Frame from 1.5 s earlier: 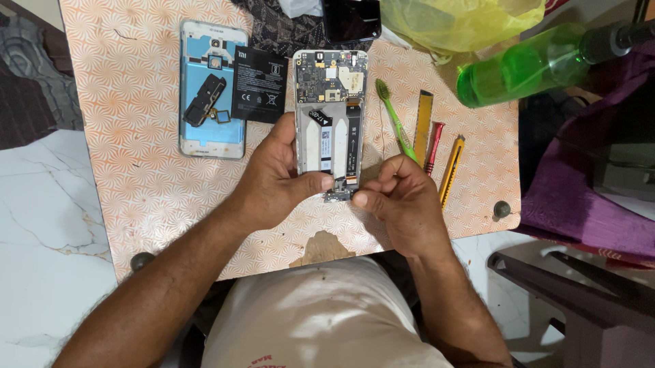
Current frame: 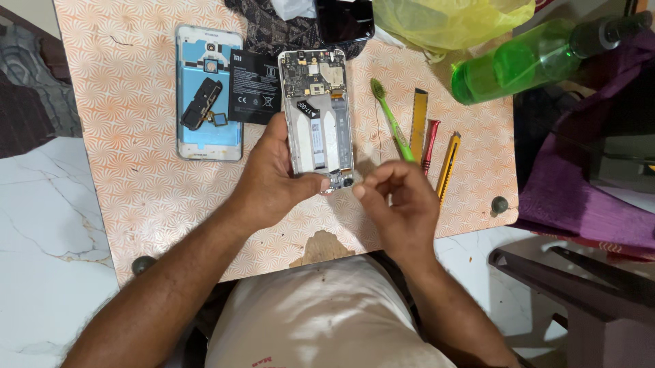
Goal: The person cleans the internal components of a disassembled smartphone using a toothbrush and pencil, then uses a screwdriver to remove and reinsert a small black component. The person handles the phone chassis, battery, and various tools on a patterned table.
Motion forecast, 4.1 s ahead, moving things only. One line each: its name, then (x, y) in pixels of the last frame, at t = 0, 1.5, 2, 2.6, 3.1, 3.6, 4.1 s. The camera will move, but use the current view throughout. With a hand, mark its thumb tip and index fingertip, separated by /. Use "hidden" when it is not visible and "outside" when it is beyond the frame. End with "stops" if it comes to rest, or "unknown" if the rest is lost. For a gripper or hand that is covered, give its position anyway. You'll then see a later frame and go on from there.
opened smartphone chassis: (316, 121) (323, 123) (326, 121) (325, 119) (323, 119) (332, 131) (339, 148)
left hand: (326, 180)/(318, 125) (321, 185)/(322, 128) (321, 181)/(322, 121) (323, 180)/(322, 125) (325, 179)/(323, 128) (326, 187)/(323, 123) (333, 194)/(315, 129)
right hand: (357, 190)/(373, 179) (361, 187)/(364, 156) (365, 183)/(371, 151) (362, 185)/(368, 150) (359, 187)/(367, 154) (447, 171)/(463, 150) (456, 177)/(468, 162)

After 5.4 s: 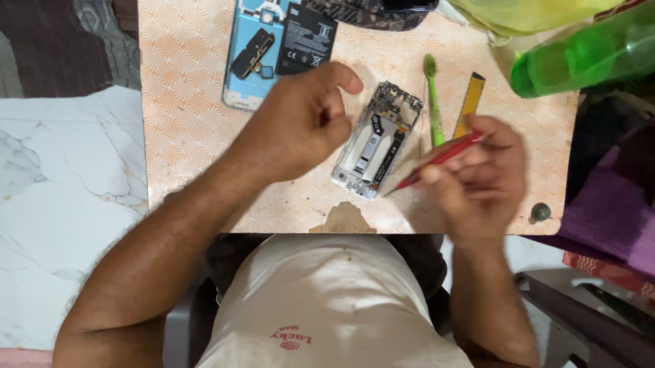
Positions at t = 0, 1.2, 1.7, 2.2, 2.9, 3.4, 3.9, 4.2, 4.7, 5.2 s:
red precision screwdriver: (434, 162) (343, 177) (379, 165) (340, 182) (341, 180) (363, 178) (458, 146) (419, 167) (354, 171) (338, 169)
left hand: (344, 124)/(354, 95) (299, 83)/(291, 67) (323, 135)/(328, 132) (316, 114)/(312, 106) (318, 115)/(316, 108) (324, 115)/(316, 108) (177, 8)/(178, 11) (185, 70)/(188, 73) (239, 157)/(240, 152) (261, 179)/(262, 173)
right hand: (432, 162)/(472, 119) (340, 185)/(363, 148) (378, 169)/(415, 139) (338, 192)/(362, 157) (338, 188)/(362, 153) (362, 181)/(394, 145) (441, 161)/(434, 128) (409, 179)/(399, 162) (358, 175)/(364, 154) (338, 173)/(343, 152)

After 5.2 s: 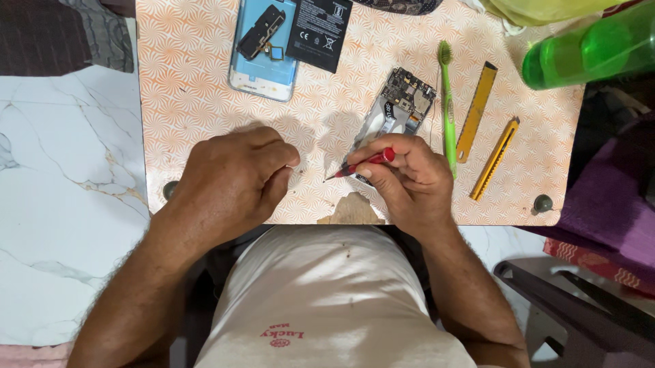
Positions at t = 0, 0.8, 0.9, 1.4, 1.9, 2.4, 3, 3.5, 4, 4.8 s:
red precision screwdriver: (362, 165) (368, 164) (369, 165) (360, 164) (358, 162) (359, 162) (402, 155) (414, 158) (437, 159) (436, 164)
left hand: (287, 171)/(289, 166) (303, 188)/(305, 174) (305, 190)/(307, 176) (297, 175)/(296, 169) (295, 175)/(297, 170) (295, 175)/(297, 170) (313, 185)/(310, 182) (332, 197)/(325, 195) (330, 184)/(330, 179) (336, 144)/(344, 145)
right hand: (364, 169)/(370, 147) (370, 168)/(380, 145) (371, 168)/(382, 145) (362, 168)/(368, 146) (360, 166)/(367, 144) (361, 166)/(367, 144) (410, 155)/(424, 139) (424, 155)/(440, 140) (449, 156)/(467, 153) (455, 169)/(500, 156)

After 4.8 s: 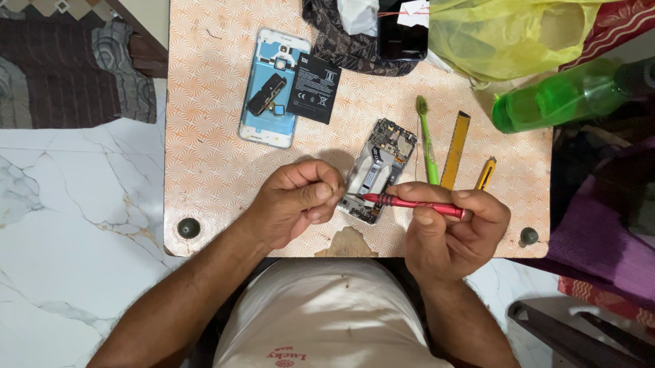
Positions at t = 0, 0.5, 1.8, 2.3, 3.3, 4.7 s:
red precision screwdriver: (409, 203) (400, 200) (396, 195) (390, 186) (416, 227) (394, 234)
left hand: (325, 188)/(332, 189) (325, 187)/(333, 187) (327, 181)/(332, 181) (317, 165)/(328, 170) (330, 196)/(331, 180) (338, 220)/(342, 201)
right hand: (426, 208)/(462, 196) (416, 205)/(450, 194) (410, 197)/(440, 193) (402, 189)/(431, 183) (431, 228)/(455, 226) (402, 238)/(423, 227)

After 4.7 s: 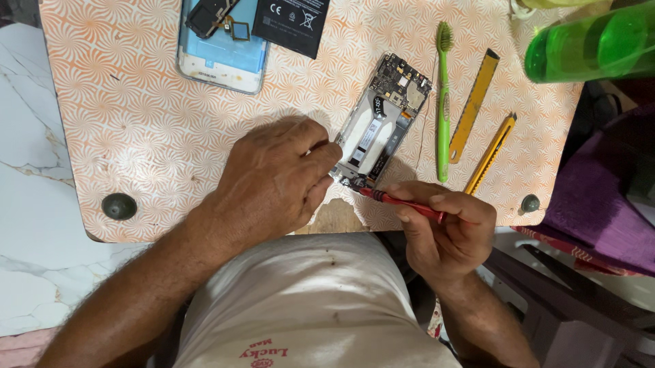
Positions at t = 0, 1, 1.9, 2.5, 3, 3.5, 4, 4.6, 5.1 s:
red precision screwdriver: (400, 203) (399, 202) (371, 199) (372, 202) (366, 198) hidden hidden hidden hidden
right hand: (409, 209)/(440, 198) (407, 205)/(437, 196) (371, 208)/(386, 191) (361, 211)/(378, 190) (360, 212)/(373, 190) (370, 212)/(373, 193) (370, 207)/(378, 187) (364, 211)/(373, 188) (369, 205)/(370, 188)

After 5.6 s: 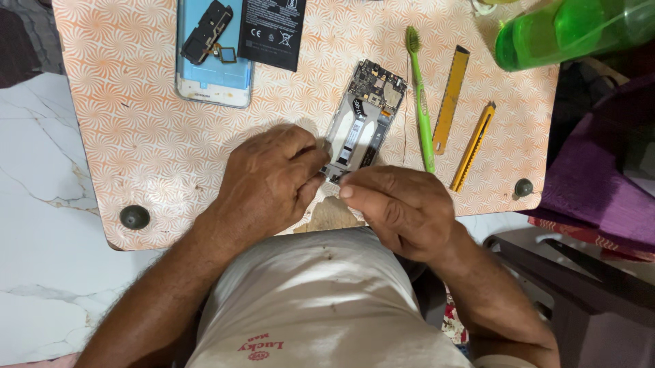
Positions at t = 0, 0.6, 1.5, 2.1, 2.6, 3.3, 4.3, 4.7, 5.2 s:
right hand: (348, 202)/(345, 186) (343, 198)/(338, 183) (340, 205)/(337, 184) (346, 203)/(331, 189) (352, 200)/(336, 187) (350, 202)/(334, 188) (341, 199)/(333, 186) (343, 203)/(334, 190) (346, 199)/(336, 183)

